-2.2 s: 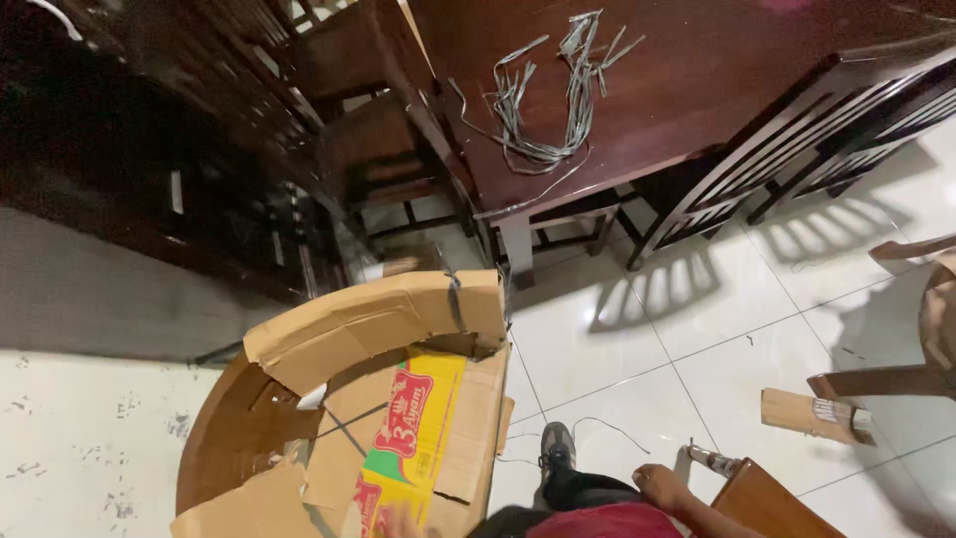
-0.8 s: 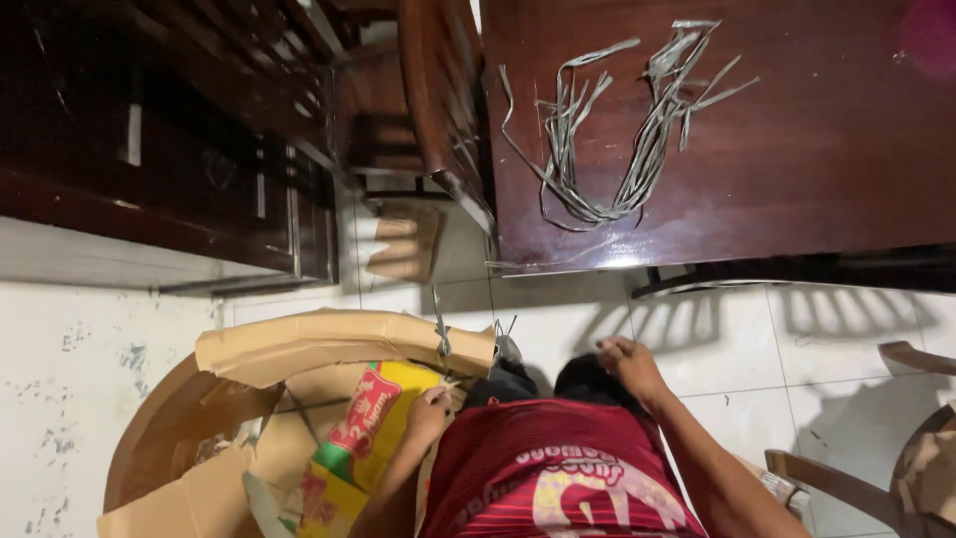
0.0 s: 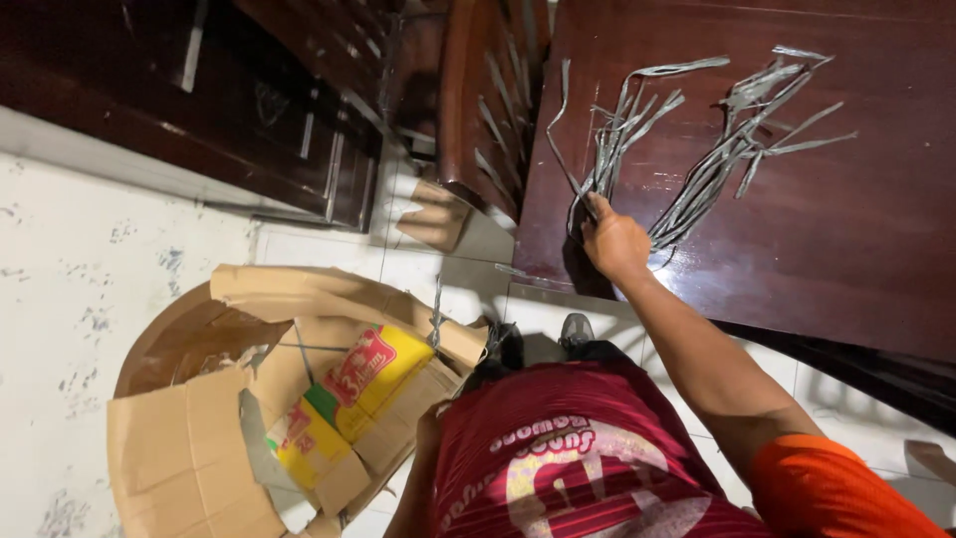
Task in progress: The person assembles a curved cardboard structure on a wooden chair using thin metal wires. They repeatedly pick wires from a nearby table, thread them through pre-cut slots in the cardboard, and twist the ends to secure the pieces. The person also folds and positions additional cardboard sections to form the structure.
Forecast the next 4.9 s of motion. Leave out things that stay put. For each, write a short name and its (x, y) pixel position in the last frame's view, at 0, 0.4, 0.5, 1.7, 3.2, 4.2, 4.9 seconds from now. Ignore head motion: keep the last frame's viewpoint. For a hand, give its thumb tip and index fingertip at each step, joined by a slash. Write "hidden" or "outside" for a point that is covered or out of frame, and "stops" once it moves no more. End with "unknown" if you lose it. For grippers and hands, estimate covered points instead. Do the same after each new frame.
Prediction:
thin grey tie strip: (586, 202) (610, 210) (616, 210) (512, 270) outside outside outside
left hand: (453, 408)/(452, 397) (473, 383)/(469, 394) (471, 380)/(472, 380) (325, 281)/(367, 300) outside outside outside
right hand: (587, 224)/(593, 198) (613, 215)/(624, 217) (625, 219)/(633, 220) (729, 231)/(726, 238) outside/(373, 532) outside outside

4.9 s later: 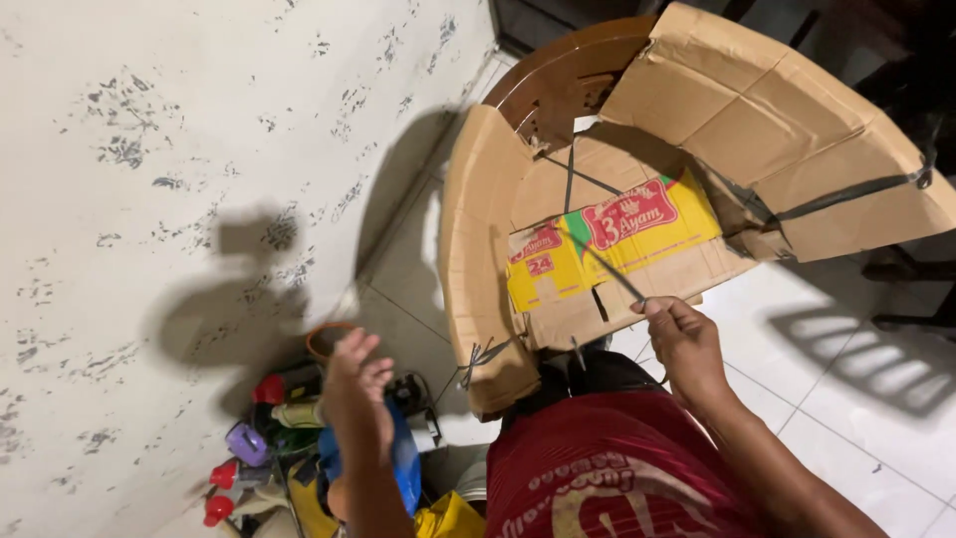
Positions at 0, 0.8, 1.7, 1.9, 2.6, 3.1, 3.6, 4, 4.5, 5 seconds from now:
thin grey tie strip: (627, 285) (545, 347) (444, 310) (437, 240) (444, 221) (440, 215) (444, 208) stops
plain brown cardboard panel: (481, 254) (481, 254) (481, 254) (476, 227) (459, 265) stops
left hand: (356, 362)/(361, 337) (343, 317)/(357, 308) (429, 221)/(445, 239) (452, 137)/(452, 142) (500, 137)/(470, 125) (484, 142)/(464, 124) (487, 139)/(467, 128) stops
right hand: (651, 305)/(635, 312) (541, 371)/(539, 358) (470, 364)/(456, 353) (482, 316)/(485, 300) (514, 200)/(526, 206) (535, 157)/(534, 165) (535, 163)/(530, 163) (527, 168)/(512, 168) (534, 154)/(522, 168) (539, 159)/(518, 171)

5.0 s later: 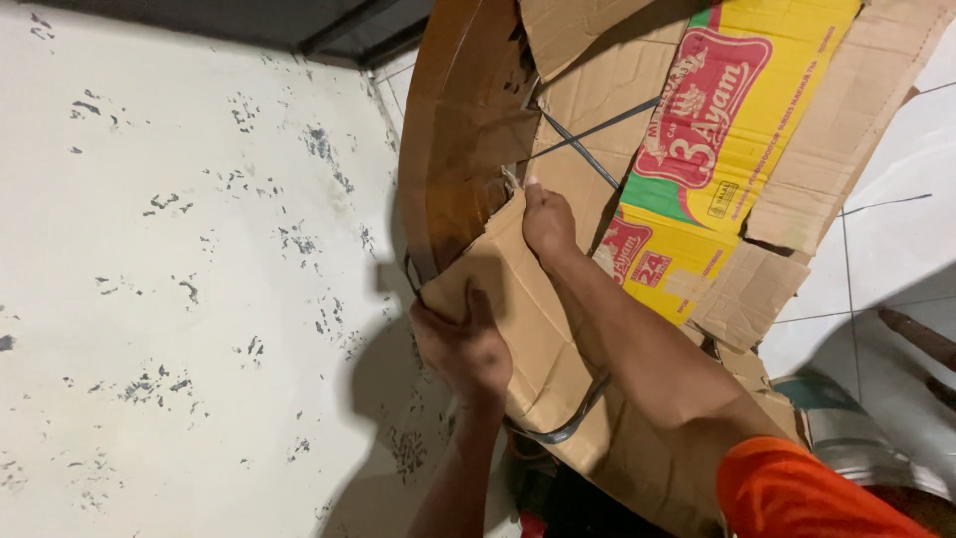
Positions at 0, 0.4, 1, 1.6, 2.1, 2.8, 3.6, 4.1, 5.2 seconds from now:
thin grey tie strip: (517, 427) (518, 428) (516, 430) (521, 430) (522, 430) (496, 509) (695, 275) hidden (432, 398)
plain brown cardboard panel: (565, 366) (563, 364) (564, 373) (569, 384) (597, 393) (582, 383) stops
left hand: (473, 290)/(442, 303) (473, 291)/(441, 303) (472, 288)/(442, 301) (480, 291)/(438, 300) (450, 291)/(421, 292) (406, 419)/(434, 424) (461, 317)/(474, 326) (561, 264)/(559, 256) (438, 366)/(436, 367)
right hand: (533, 186)/(524, 215) (520, 182)/(516, 214) (530, 202)/(520, 223) (517, 213)/(524, 207) (522, 321)/(536, 286) outside (683, 302)/(687, 270) (570, 246)/(562, 243) (464, 364)/(480, 350)

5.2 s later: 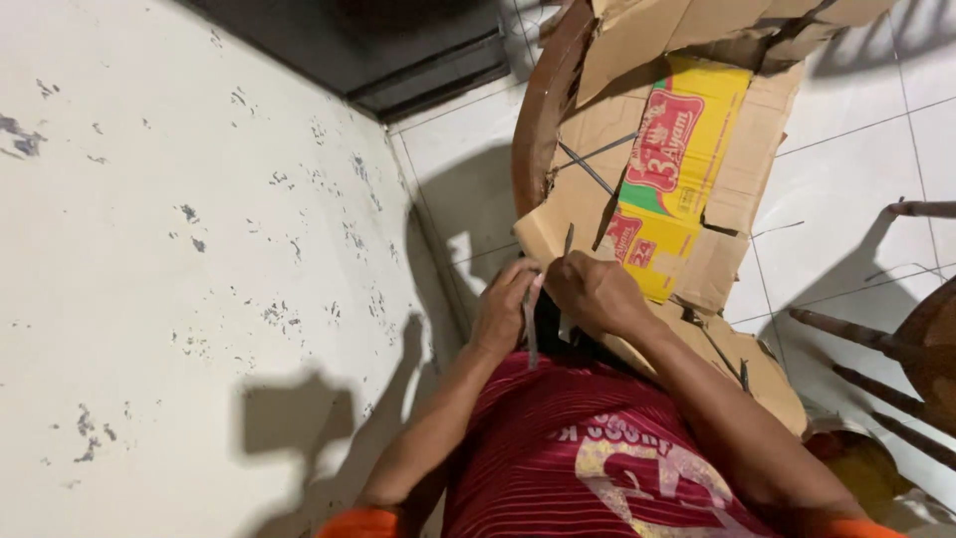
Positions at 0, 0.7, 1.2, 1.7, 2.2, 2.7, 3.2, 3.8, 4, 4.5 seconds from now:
thin grey tie strip: (533, 306) (550, 254) (558, 249) (533, 238) (540, 254) (547, 249) (544, 245) (541, 245) (540, 253) (549, 238)
left hand: (546, 272)/(541, 277) (541, 257)/(557, 241) (552, 250)/(560, 244) (529, 224)/(529, 240) (535, 256)/(529, 240) (546, 268)/(537, 276) (521, 273)/(509, 282) (519, 235)/(521, 250) (525, 243)/(525, 255) (541, 248)/(536, 254)
right hand: (559, 276)/(564, 272) (558, 282)/(558, 276) (574, 252)/(553, 222) (550, 254)/(552, 245) (570, 259)/(553, 254) (554, 252)/(551, 248) (575, 227)/(578, 233) (570, 184)/(570, 196) (571, 192)/(573, 203) (586, 189)/(584, 202)

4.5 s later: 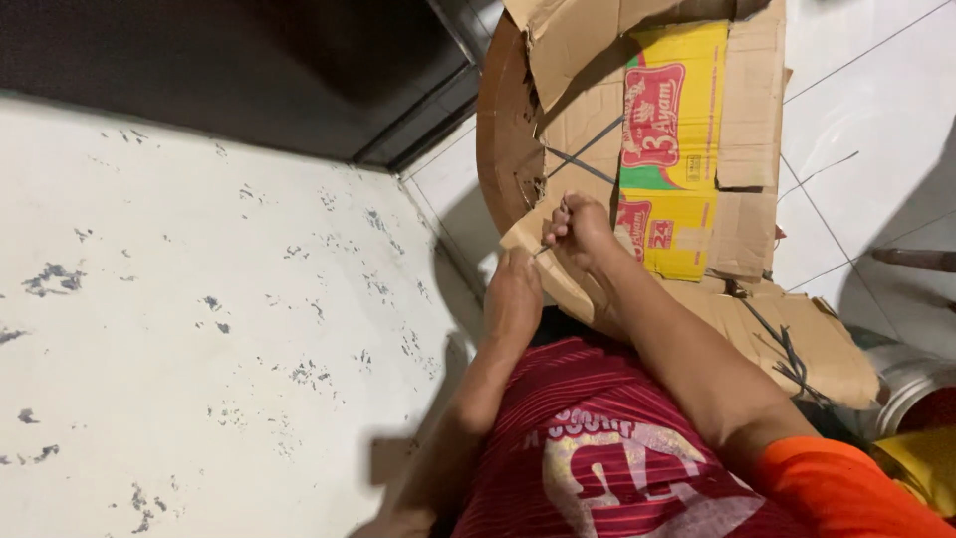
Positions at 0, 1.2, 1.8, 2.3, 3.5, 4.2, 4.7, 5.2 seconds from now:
left hand: (531, 263)/(529, 269) (543, 251)/(546, 252) (546, 254)/(545, 250) (536, 245)/(539, 252) (531, 264)/(516, 234) (523, 265)/(522, 255) (527, 266)/(527, 259) (534, 271)/(530, 268)
right hand: (569, 193)/(568, 207) (588, 201)/(582, 214) (572, 197)/(557, 205) (546, 252)/(537, 248) (539, 264)/(534, 255) (543, 271)/(537, 262) (533, 263)/(539, 269) (536, 266)/(540, 267)

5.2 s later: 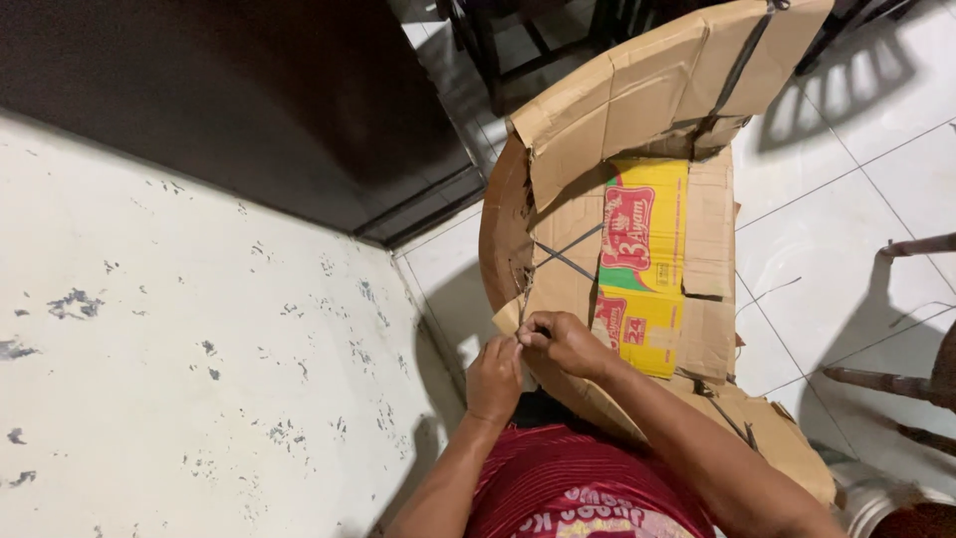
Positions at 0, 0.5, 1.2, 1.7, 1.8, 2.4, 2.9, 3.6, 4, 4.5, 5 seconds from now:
plain brown cardboard panel: (627, 407) (627, 407) (643, 398) (654, 409) (656, 412) (632, 398) (601, 392) (595, 397) (561, 383) stops
left hand: (518, 344)/(515, 341) (504, 354)/(506, 358) (595, 392)/(594, 441) (638, 415)/(625, 426) (637, 415)/(624, 427) (704, 431)/(668, 451) (684, 434)/(646, 465) (695, 437)/(665, 445) unknown
right hand: (521, 338)/(525, 340) (535, 322)/(540, 320) (674, 433)/(662, 414) (822, 462)/(799, 435) (828, 460)/(805, 434) (829, 384)/(809, 368) (919, 327)/(898, 324) (878, 271)/(864, 274) (882, 147)/(862, 153) outside outside

